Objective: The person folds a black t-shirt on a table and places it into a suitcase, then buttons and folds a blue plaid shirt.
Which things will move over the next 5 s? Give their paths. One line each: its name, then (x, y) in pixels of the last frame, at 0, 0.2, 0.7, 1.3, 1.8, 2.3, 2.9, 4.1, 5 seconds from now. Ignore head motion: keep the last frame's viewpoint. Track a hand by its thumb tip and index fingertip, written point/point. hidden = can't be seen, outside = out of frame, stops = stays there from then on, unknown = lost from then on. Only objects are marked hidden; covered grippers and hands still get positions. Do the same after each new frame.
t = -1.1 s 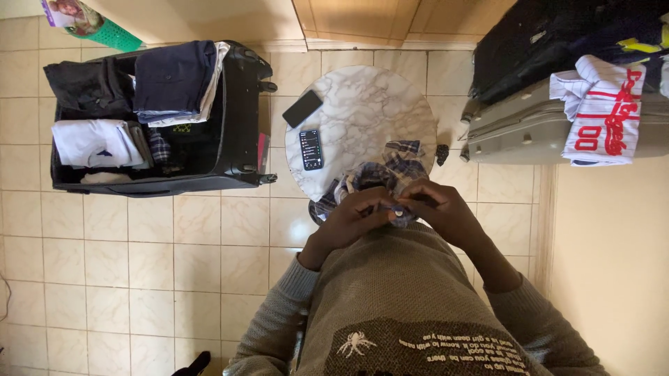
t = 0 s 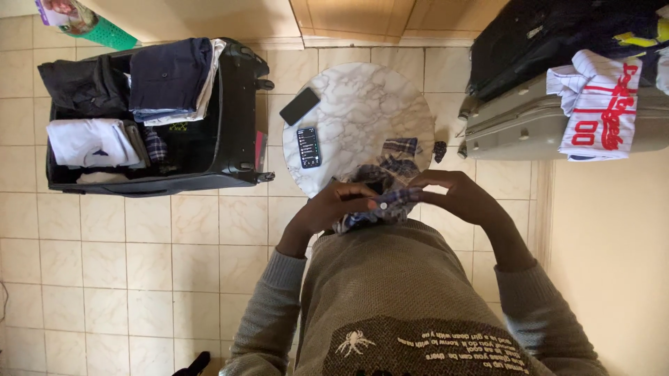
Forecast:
blue plaid shirt: (385, 190) (384, 189) (385, 182) (380, 176) (373, 176) (373, 176) (375, 179) (426, 280) outside
left hand: (374, 207)/(381, 204) (365, 205)/(371, 199) (349, 188)/(352, 186) (379, 195)/(383, 194) (386, 203)/(385, 193) (382, 198)/(388, 198) (386, 210)/(386, 203) (372, 295)/(368, 277) outside
right hand: (413, 201)/(407, 194) (417, 183)/(413, 178) (431, 178)/(429, 168) (391, 203)/(390, 194) (391, 200)/(390, 190) (395, 199)/(394, 192) (396, 199)/(393, 199) (488, 322)/(488, 326) outside

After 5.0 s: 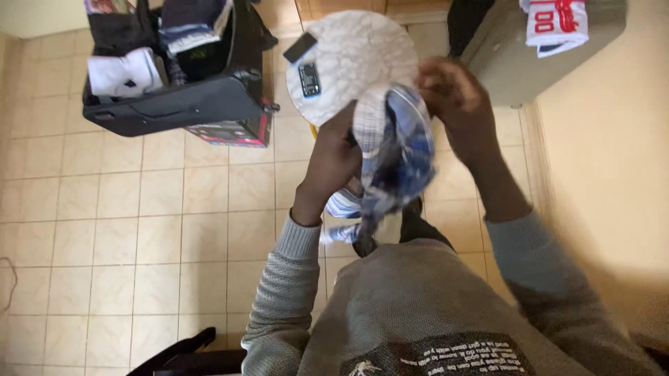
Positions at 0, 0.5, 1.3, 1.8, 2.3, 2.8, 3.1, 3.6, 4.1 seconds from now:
blue plaid shirt: (389, 157) (376, 119) (413, 110) (391, 110) (384, 99) (378, 92) (374, 104) (374, 74) (352, 122)
left hand: (370, 140)/(373, 103) (393, 102)/(397, 72) (305, 118)/(307, 118) (309, 105)/(306, 108) unknown
right hand: (425, 98)/(420, 86) (418, 131)/(413, 128) (517, 65)/(515, 58) (476, 76)/(477, 79) unknown

